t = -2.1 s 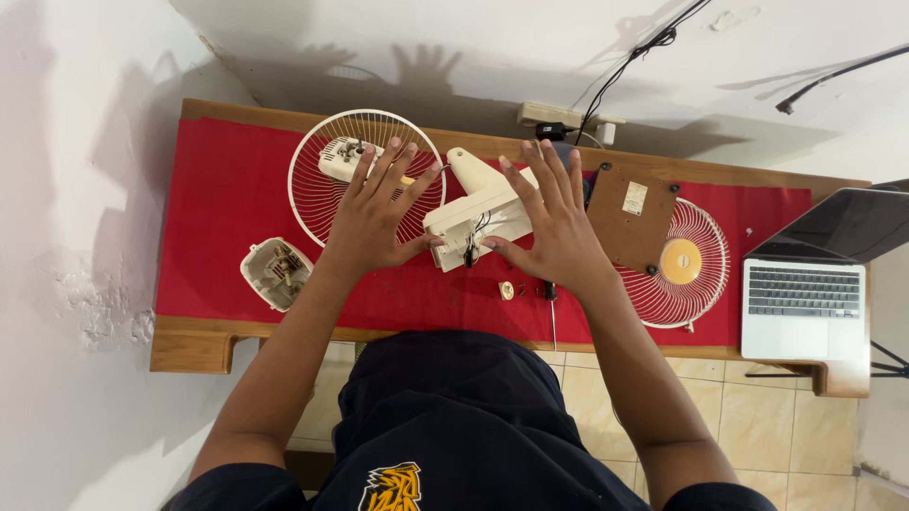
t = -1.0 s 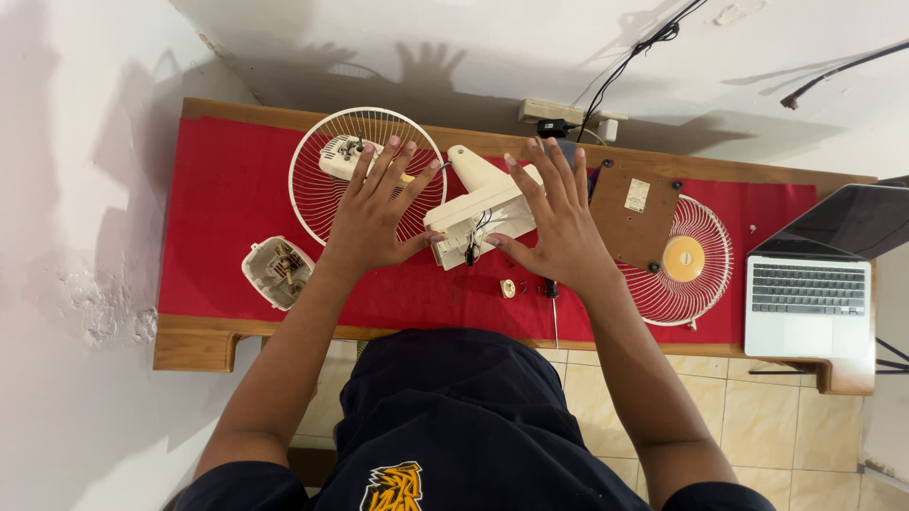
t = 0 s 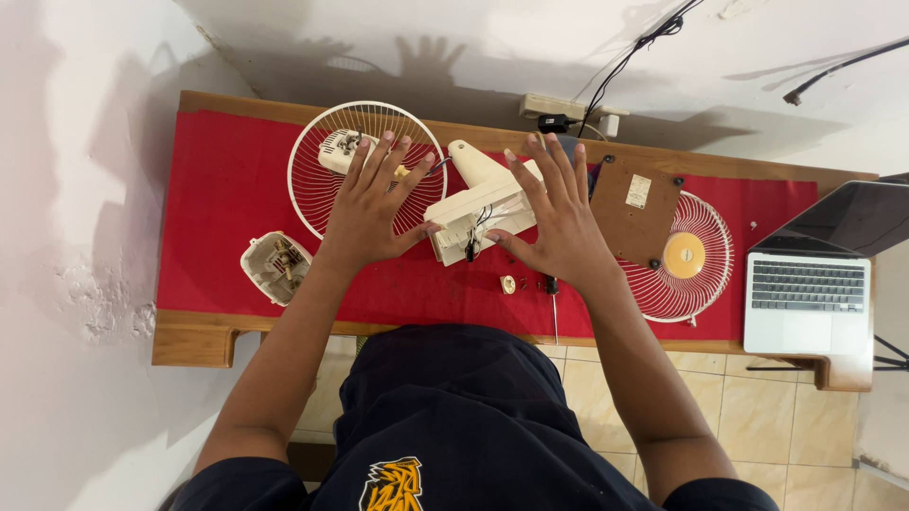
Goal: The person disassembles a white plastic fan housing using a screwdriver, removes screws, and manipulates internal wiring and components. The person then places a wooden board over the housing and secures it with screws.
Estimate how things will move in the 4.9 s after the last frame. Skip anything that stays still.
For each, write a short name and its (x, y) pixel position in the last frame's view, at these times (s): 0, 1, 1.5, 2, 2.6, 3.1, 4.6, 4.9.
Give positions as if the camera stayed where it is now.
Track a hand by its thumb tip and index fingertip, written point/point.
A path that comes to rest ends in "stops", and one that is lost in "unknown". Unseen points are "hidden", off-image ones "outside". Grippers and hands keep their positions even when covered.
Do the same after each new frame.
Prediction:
white plastic fan base housing: (480, 213) (495, 213) (482, 219) (483, 194) (496, 183) (493, 181) (491, 170) (493, 170)
black wired fan switch: (470, 250) (470, 250) (470, 250) (470, 250) (495, 226) (485, 211) (451, 205) (450, 204)
left hand: (442, 231)/(428, 157) (384, 184)/(364, 142) (444, 245)/(436, 217) (431, 215)/(432, 209) (436, 204)/(445, 194) (434, 205)/(443, 199) stops
right hand: (487, 234)/(512, 155) (538, 205)/(529, 187) (535, 200)/(512, 177) (515, 211)/(543, 175) (504, 248)/(494, 221) (486, 236)/(498, 211) (447, 216)/(472, 216) (447, 218)/(469, 216)

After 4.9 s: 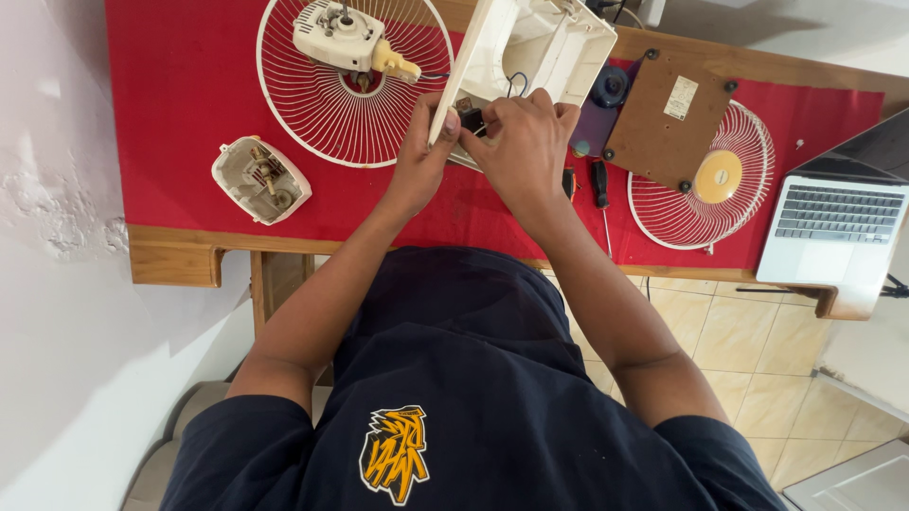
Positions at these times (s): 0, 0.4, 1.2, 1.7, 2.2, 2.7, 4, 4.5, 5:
white plastic fan base housing: (523, 67) (522, 72) (512, 102) (502, 99) (505, 106) (505, 103) stops
right hand: (460, 130)/(488, 129) (468, 129)/(484, 125) (607, 131)/(606, 128) (540, 210)/(553, 203) (554, 209)/(551, 197) (551, 210)/(553, 194) (555, 180)/(555, 174) (535, 207)/(539, 199) (549, 196)/(558, 192)

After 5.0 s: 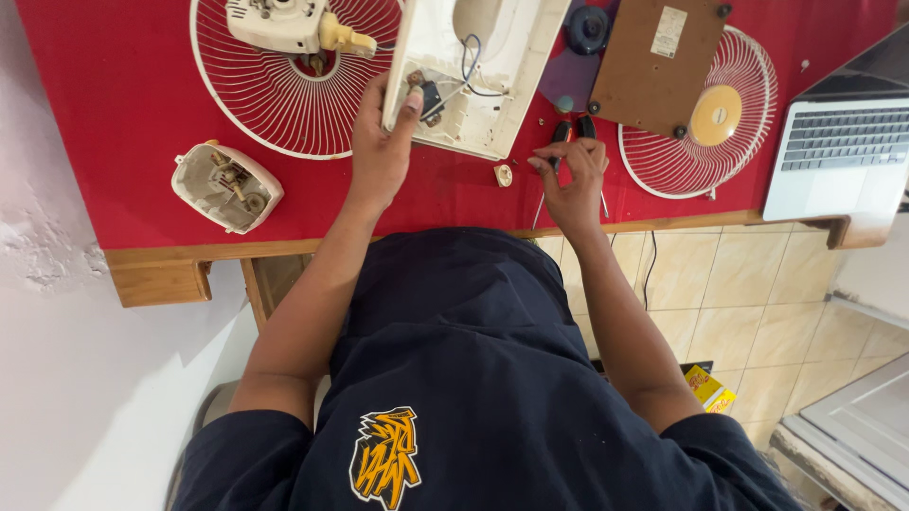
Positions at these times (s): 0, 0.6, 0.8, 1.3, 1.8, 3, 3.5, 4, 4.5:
white plastic fan base housing: (473, 61) (471, 58) (467, 57) (472, 56) (478, 52) (472, 47) stops
small metal screw: hidden hidden (516, 147) (519, 137) (440, 93) (427, 97) hidden hidden hidden
right hand: (530, 159)/(540, 154) (531, 135)/(542, 133) (515, 151)/(521, 144) (518, 143)/(525, 135) (445, 97)/(457, 85) (436, 98)/(436, 78) (438, 90)/(430, 79) (431, 85)/(433, 73) (432, 69)/(438, 64)

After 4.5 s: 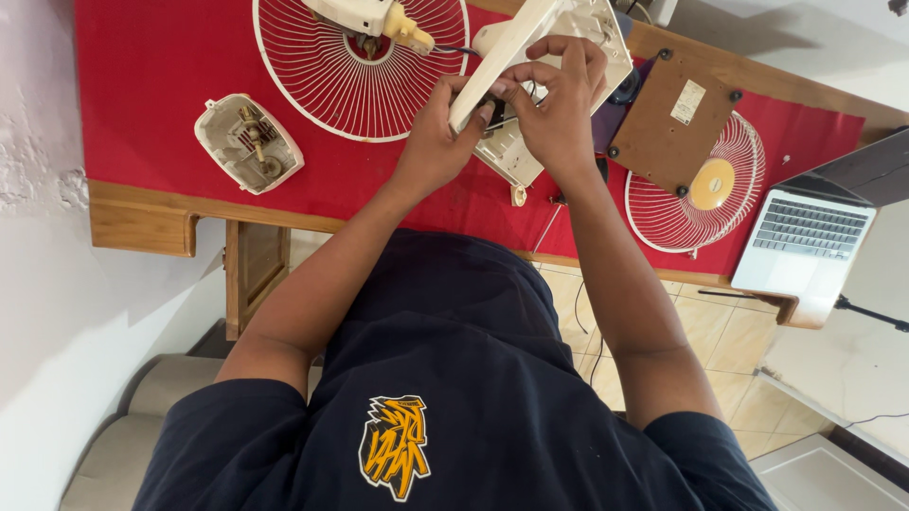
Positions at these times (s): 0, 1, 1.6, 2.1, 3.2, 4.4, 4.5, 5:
white plastic fan base housing: (541, 75) (545, 79) (538, 95) (531, 96) (547, 77) (549, 64) stops
orange and black screwdriver: (561, 197) (561, 197) (561, 197) (561, 197) (651, 188) (593, 115) stops
left hand: (488, 112)/(478, 93) (489, 108)/(481, 90) (479, 109)/(471, 95) (480, 104)/(473, 92) (488, 107)/(479, 90) (486, 108)/(488, 43) stops
right hand: (502, 85)/(509, 82) (502, 89)/(506, 86) (664, 176)/(666, 180) (603, 208)/(627, 199) (637, 191)/(672, 165) (578, 127)/(629, 103) stops

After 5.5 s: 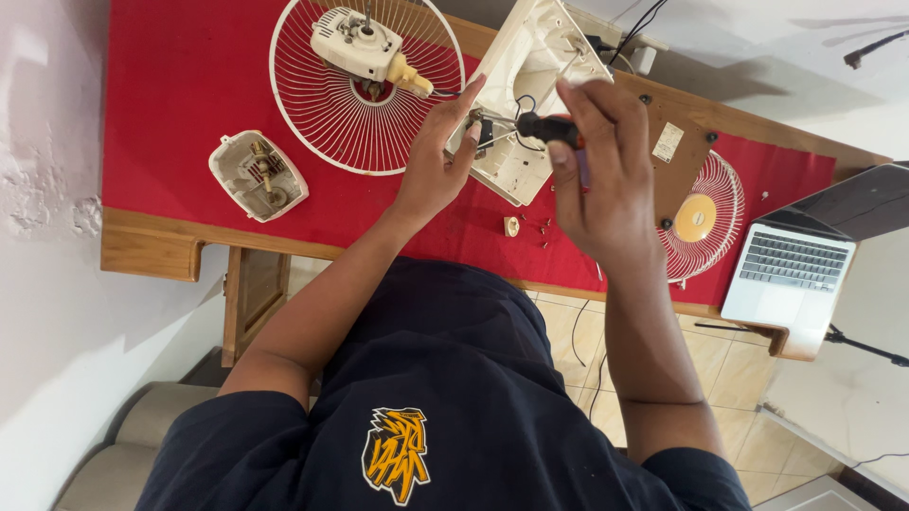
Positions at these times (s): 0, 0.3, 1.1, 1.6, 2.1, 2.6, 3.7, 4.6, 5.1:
orange and black screwdriver: (540, 126) (538, 122) (537, 111) (531, 110) (530, 119) (533, 116) (528, 115) (588, 113) (517, 123)
right hand: (554, 141)/(569, 93) (546, 141)/(561, 95) (566, 122)/(570, 96) (561, 115)/(566, 99) (542, 122)/(578, 128) (543, 112)/(567, 109) (546, 126)/(545, 111) (595, 101)/(603, 81) (488, 121)/(502, 89)

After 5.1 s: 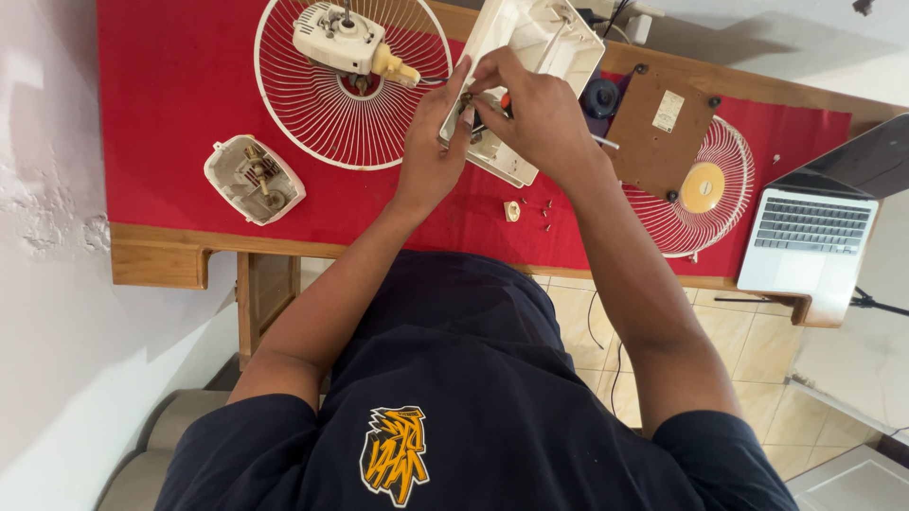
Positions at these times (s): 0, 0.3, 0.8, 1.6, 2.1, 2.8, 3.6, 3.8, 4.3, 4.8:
white plastic fan base housing: (521, 81) (523, 86) (526, 88) (521, 92) (521, 97) stops
orange and black screwdriver: (508, 104) (500, 93) (502, 86) (611, 108) (578, 206) (562, 193) (573, 222) (568, 216) (584, 214) (573, 217)
right hand: (479, 104)/(490, 69) (471, 108)/(488, 70) (469, 100)/(479, 67) (579, 92)/(621, 76) (562, 193)/(583, 183) (535, 183)/(542, 177) (557, 211)/(557, 205) (551, 207)/(556, 201) (564, 203)/(567, 194) (553, 206)/(559, 198)

